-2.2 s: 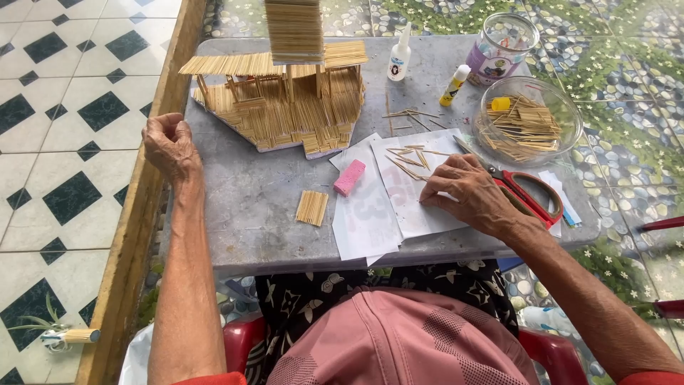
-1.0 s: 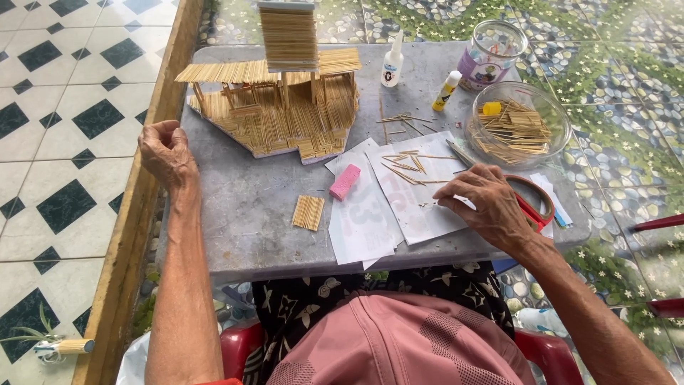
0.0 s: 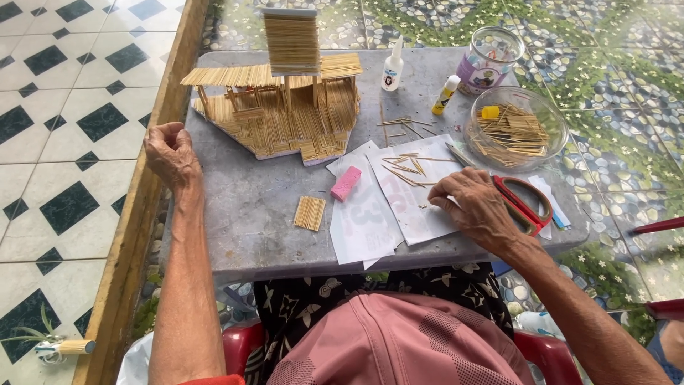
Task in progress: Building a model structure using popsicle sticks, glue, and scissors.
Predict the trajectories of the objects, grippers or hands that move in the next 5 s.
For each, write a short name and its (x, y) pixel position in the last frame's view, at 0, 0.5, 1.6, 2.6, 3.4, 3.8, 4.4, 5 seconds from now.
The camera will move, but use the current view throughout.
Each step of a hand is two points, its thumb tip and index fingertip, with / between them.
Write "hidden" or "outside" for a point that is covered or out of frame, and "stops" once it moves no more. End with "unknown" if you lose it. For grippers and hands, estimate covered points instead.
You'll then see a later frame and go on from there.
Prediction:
right hand: (430, 202)/(436, 200) (424, 205)/(427, 203) (426, 203)/(425, 200) (419, 208)/(424, 203) (413, 208)/(415, 205) (409, 204)/(418, 202) (420, 194)/(426, 192) (503, 34)/(504, 38)

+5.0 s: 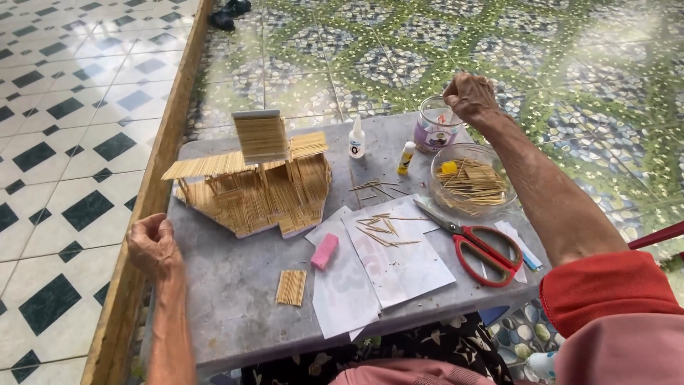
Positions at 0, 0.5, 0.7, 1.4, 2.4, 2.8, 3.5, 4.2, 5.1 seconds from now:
right hand: (445, 99)/(446, 101) (439, 104)/(446, 101) (412, 198)/(410, 199) (393, 256)/(397, 254) (382, 260)/(393, 257) (394, 245)/(404, 246) (451, 90)/(451, 92) (426, 228)/(428, 224) (495, 237)/(498, 228)

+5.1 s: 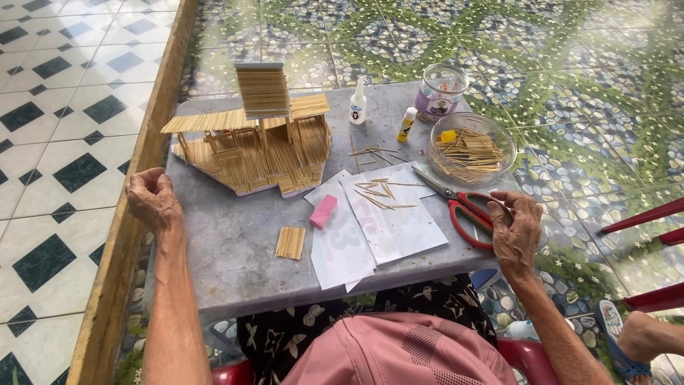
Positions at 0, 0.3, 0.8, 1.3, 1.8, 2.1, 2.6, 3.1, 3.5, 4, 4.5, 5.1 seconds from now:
left hand: (162, 179)/(160, 174) (161, 180)/(160, 174) (162, 179)/(159, 175) (163, 179)/(159, 175) (161, 181)/(160, 174) (163, 180)/(161, 174) (163, 181)/(160, 174) (162, 181)/(160, 174) (162, 181)/(161, 174) (160, 176)/(161, 172) (159, 174)/(162, 181) (148, 177)/(145, 174)
right hand: (492, 204)/(495, 196) (490, 205)/(492, 201) (488, 203)/(488, 202) (489, 204)/(488, 204) (497, 204)/(493, 201) (497, 204)/(493, 201) (494, 204)/(490, 203) (482, 229)/(490, 216) (491, 219)/(497, 204) (480, 195)/(484, 198) (457, 170)/(468, 169) (323, 214)/(317, 207)

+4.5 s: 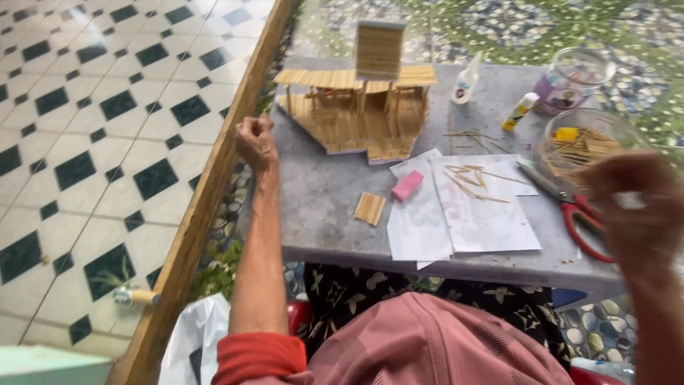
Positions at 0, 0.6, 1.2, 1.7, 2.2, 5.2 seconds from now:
left hand: (264, 121)/(266, 127) (256, 121)/(254, 118) (260, 123)/(259, 120) (261, 122)/(260, 119) (263, 120)/(261, 119) (251, 117)/(252, 118)
right hand: (583, 171)/(601, 172) (413, 188)/(409, 179) (406, 186)/(393, 189) (394, 192)/(386, 192) (433, 232)/(446, 230) unknown

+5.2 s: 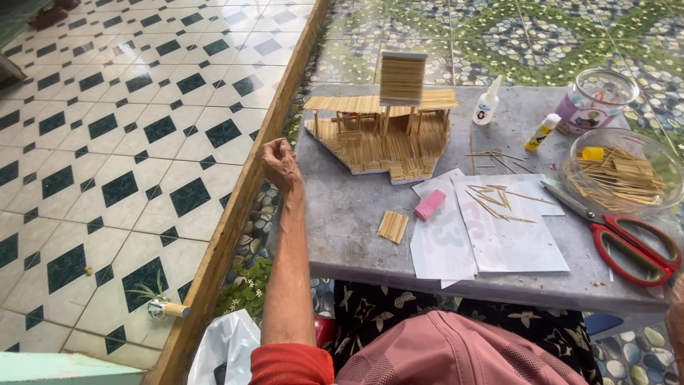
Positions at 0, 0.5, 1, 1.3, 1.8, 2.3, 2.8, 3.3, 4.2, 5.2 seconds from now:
wooden stick model house: (385, 130) (385, 130) (385, 130) (385, 130) (385, 130) (389, 129) (390, 131) (393, 127) (405, 122) (405, 122)
left hand: (283, 141)/(284, 142) (285, 143)/(286, 143) (287, 145)/(290, 145) (292, 143)/(291, 140) (298, 134)/(304, 126) (303, 130)/(308, 122) (303, 124)/(309, 119) (306, 126)/(311, 123) (314, 157)/(320, 151) (312, 150)/(313, 148)

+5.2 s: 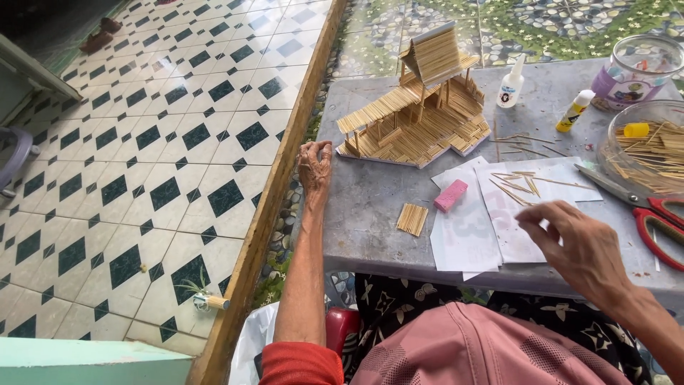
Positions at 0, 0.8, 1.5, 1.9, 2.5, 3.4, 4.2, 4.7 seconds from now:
small square stick panel: (411, 219) (411, 219) (411, 218) (441, 211) (509, 196) (515, 201) (533, 215) (539, 218)
red-handled scissors: (645, 209) (645, 209) (645, 209) (645, 209) (657, 216) (625, 284) (600, 288) (598, 287)
left hand: (327, 146)/(329, 144) (322, 145)/(327, 143) (377, 193)/(385, 184) (450, 228)/(442, 219) (526, 197)/(507, 187) (535, 210)/(520, 197) (552, 227)/(534, 199) (553, 231)/(537, 189)
right hand: (523, 227)/(522, 218) (555, 225)/(556, 219) (412, 234)/(421, 207) (449, 217)/(440, 218) outside (606, 321)/(626, 274) (581, 334)/(616, 281) (583, 335)/(615, 279)

